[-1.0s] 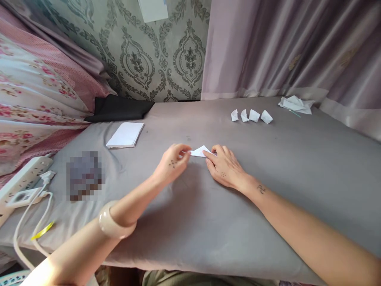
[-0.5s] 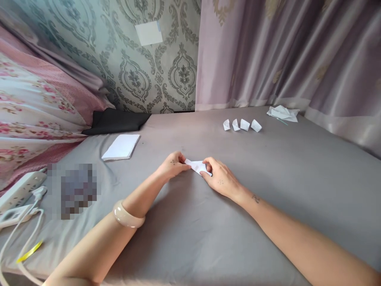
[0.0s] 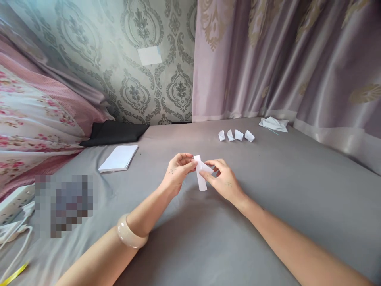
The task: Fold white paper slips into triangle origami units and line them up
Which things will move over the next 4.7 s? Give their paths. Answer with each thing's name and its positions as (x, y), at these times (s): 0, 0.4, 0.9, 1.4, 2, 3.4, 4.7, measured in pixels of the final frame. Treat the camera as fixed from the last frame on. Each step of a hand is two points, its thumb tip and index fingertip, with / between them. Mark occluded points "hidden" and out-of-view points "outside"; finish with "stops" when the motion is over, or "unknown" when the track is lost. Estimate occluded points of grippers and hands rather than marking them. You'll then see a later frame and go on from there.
white folded paper slip: (202, 172) (202, 174) (202, 175) (202, 172) (202, 173) (206, 182) (205, 185)
left hand: (199, 162)/(192, 158) (200, 167)/(200, 170) (200, 168)/(202, 168) (200, 167)/(203, 167) (201, 168)/(204, 166) (200, 166)/(202, 169) (200, 167)/(200, 172)
right hand: (202, 172)/(203, 166) (204, 171)/(205, 171) (207, 172)/(201, 167) (207, 172)/(201, 164) (206, 171)/(199, 165) (204, 167)/(204, 168) (206, 169)/(200, 174)

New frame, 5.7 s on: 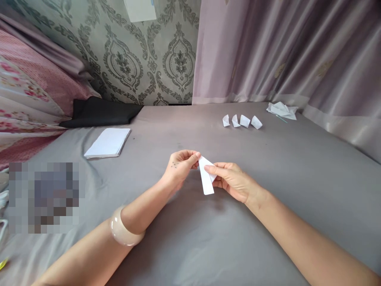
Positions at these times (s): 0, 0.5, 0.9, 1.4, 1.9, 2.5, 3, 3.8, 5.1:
white folded paper slip: (207, 174) (220, 171) (215, 154) (209, 163) (210, 155) (209, 153) (210, 158) (208, 172) (204, 178)
left hand: (203, 153)/(202, 159) (205, 165)/(214, 160) (216, 170)/(214, 165) (204, 153)/(207, 155) (207, 154)/(212, 155) (208, 154)/(212, 152) (209, 154)/(214, 153) (208, 154)/(210, 154) (204, 157)/(205, 162)
right hand: (205, 166)/(203, 169) (212, 161)/(215, 164) (213, 158)/(213, 153) (208, 164)/(208, 163) (214, 164)/(208, 152) (213, 163)/(206, 149) (214, 157)/(209, 162) (207, 160)/(204, 160) (215, 167)/(203, 160)

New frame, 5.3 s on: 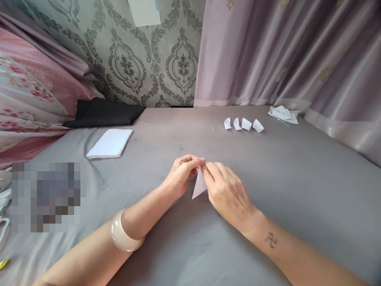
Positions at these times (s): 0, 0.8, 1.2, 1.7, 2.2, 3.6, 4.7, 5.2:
white folded paper slip: (199, 184) (210, 183) (214, 175) (219, 174) (215, 177) (203, 169) (213, 182) (209, 174)
left hand: (205, 160)/(199, 167) (213, 163)/(211, 167) (211, 159)/(214, 164) (216, 168)/(219, 170) (220, 180)/(219, 174) (196, 168)/(204, 158) (218, 171)/(219, 173) (212, 164)/(211, 168)
right hand: (211, 175)/(202, 171) (210, 167)/(208, 170) (215, 161)/(214, 164) (222, 156)/(220, 163) (215, 163)/(213, 169) (215, 172)/(211, 173) (214, 166)/(212, 172) (211, 167)/(205, 167)

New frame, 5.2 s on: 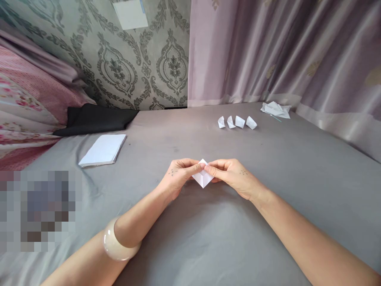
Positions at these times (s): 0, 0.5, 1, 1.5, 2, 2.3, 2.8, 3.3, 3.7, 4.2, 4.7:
white folded paper slip: (203, 175) (207, 171) (206, 169) (205, 168) (200, 167) stops
left hand: (205, 164)/(206, 168) (206, 164)/(207, 171) (206, 168)/(204, 170) (203, 164)/(202, 168) (194, 165)/(194, 163) (192, 167)/(200, 171) (195, 172)/(196, 172) (190, 166)/(192, 170) stops
right hand: (205, 168)/(200, 167) (207, 164)/(207, 170) (206, 171)/(203, 171) (209, 165)/(206, 169) (206, 164)/(204, 163) (208, 168)/(195, 170) (206, 175)/(198, 172) (206, 167)/(204, 171) (207, 164)/(207, 171) (205, 163)/(209, 171) (213, 165)/(208, 169)

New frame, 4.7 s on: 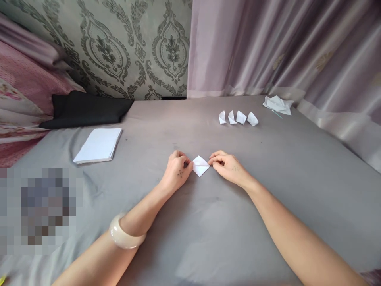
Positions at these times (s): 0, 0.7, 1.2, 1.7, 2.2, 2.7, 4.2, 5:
white folded paper slip: (200, 166) (200, 166) (199, 166) (201, 166) (200, 166) (200, 165) (199, 167) (201, 156)
left hand: (191, 163)/(191, 168) (191, 163)/(191, 167) (190, 163)/(188, 164) (190, 165)/(201, 164) (192, 166)/(200, 165) (192, 170)/(199, 167) (191, 164)/(192, 160) (199, 161)/(199, 159)
right hand: (213, 164)/(208, 168) (207, 163)/(209, 169) (207, 163)/(210, 168) (214, 161)/(211, 162) (214, 173)/(201, 167) (210, 175)/(200, 164) (201, 163)/(197, 154) (201, 161)/(198, 157)

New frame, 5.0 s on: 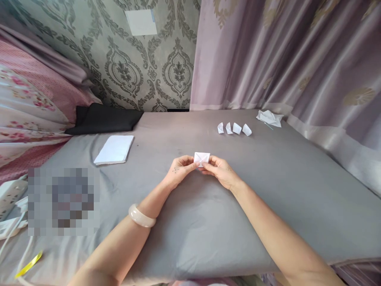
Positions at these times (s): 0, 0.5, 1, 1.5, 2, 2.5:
left hand: (201, 163)/(200, 162) (200, 168)/(199, 168) (195, 165)/(195, 166) (194, 169)/(195, 170) (193, 165)/(192, 168) (194, 165)/(191, 169)
right hand: (202, 163)/(200, 161) (203, 165)/(202, 167) (206, 164)/(203, 167) (204, 170)/(203, 173) (206, 167)/(208, 173) (205, 167)/(211, 173)

